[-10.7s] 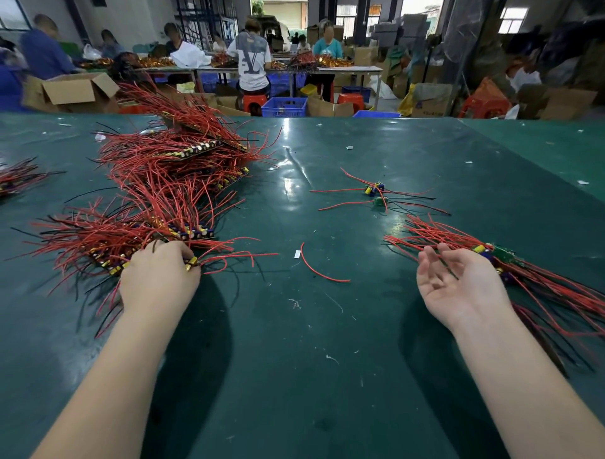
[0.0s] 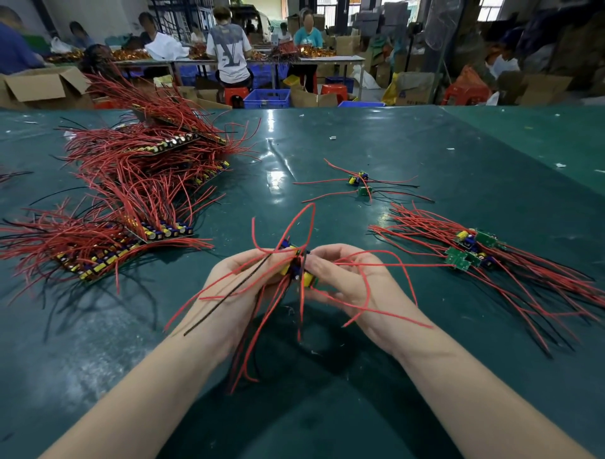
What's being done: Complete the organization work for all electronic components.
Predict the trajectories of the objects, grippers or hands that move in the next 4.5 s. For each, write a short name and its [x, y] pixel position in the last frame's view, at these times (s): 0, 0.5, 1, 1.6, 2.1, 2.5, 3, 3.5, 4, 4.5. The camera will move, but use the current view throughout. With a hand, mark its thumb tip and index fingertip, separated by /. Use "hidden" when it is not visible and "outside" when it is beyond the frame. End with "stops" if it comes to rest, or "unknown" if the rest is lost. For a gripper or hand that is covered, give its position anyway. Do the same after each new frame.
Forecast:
small circuit board with red wires: hidden hidden [281, 241] [314, 283] [307, 278] [310, 284] [314, 280] [312, 285] [312, 284] [317, 287]
small circuit board with red wires: hidden hidden [260, 228] [306, 259] [306, 251] [302, 256] [306, 251] [305, 252] [309, 254] [305, 261]
small circuit board with red wires: hidden hidden [256, 239] [293, 264] [289, 256] [289, 263] [292, 258] [289, 261] [292, 262] [293, 269]

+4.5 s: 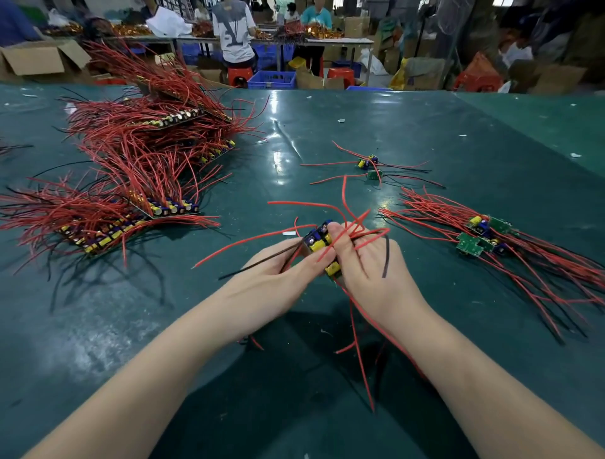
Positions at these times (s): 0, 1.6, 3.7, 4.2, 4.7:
small circuit board with red wires: [331, 265] [372, 234] [317, 234] stops
small circuit board with red wires: [320, 238] [386, 207] [300, 229] stops
small circuit board with red wires: [310, 244] [169, 189] [203, 242] stops
left hand: [338, 247]/[346, 270] [189, 203]/[191, 191] unknown
right hand: [338, 234]/[331, 254] [363, 221]/[361, 222] [328, 247]/[312, 233] stops

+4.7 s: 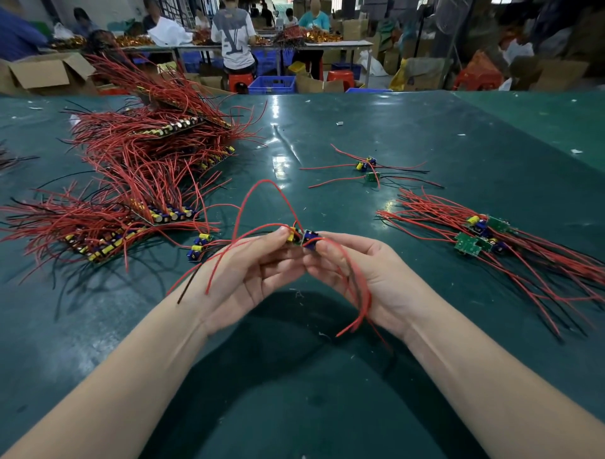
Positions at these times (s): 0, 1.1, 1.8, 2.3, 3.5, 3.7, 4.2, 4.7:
small circuit board with red wires: [309, 239] [304, 242] [301, 249] [308, 244] [309, 248] [309, 247] [307, 248] [305, 263]
small circuit board with red wires: [293, 235] [200, 234] stops
left hand: [296, 234]/[309, 239] [300, 239]/[298, 224] [295, 238]/[302, 231] [295, 241]/[302, 237] [298, 242]/[308, 236] [297, 236]/[312, 229] [295, 240]/[309, 230] [270, 217]/[287, 212]
right hand: [318, 248]/[304, 240] [312, 249]/[300, 246] [299, 259]/[302, 257] [304, 254]/[310, 252] [298, 258]/[299, 263] [296, 258]/[298, 260] [298, 256]/[298, 261] [294, 259]/[291, 278]

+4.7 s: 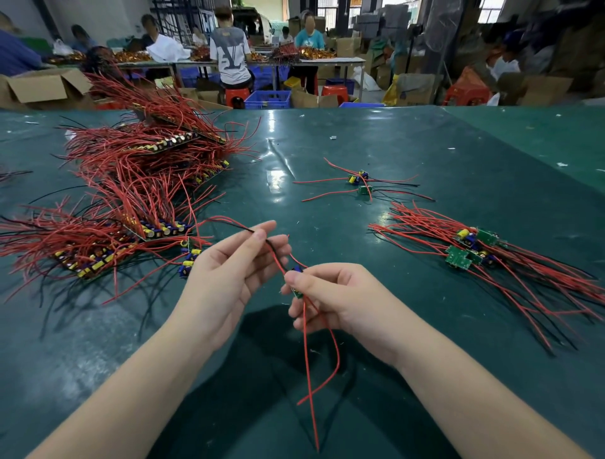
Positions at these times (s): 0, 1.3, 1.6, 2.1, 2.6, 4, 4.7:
small circuit board with red wires: [296, 278] [327, 266] [327, 263] [336, 260] [344, 254] [324, 263] [320, 274]
left hand: [261, 232]/[279, 227] [230, 211]/[251, 214] [223, 213]/[232, 207] [240, 224]/[251, 215] [231, 219]/[239, 217] [221, 217]/[230, 220] [224, 228]/[231, 229]
right hand: [285, 275]/[281, 294] [313, 253]/[306, 271] [316, 251]/[305, 268] [322, 249]/[316, 266] [332, 249]/[327, 260] [322, 270]/[318, 275] [315, 292]/[313, 287]

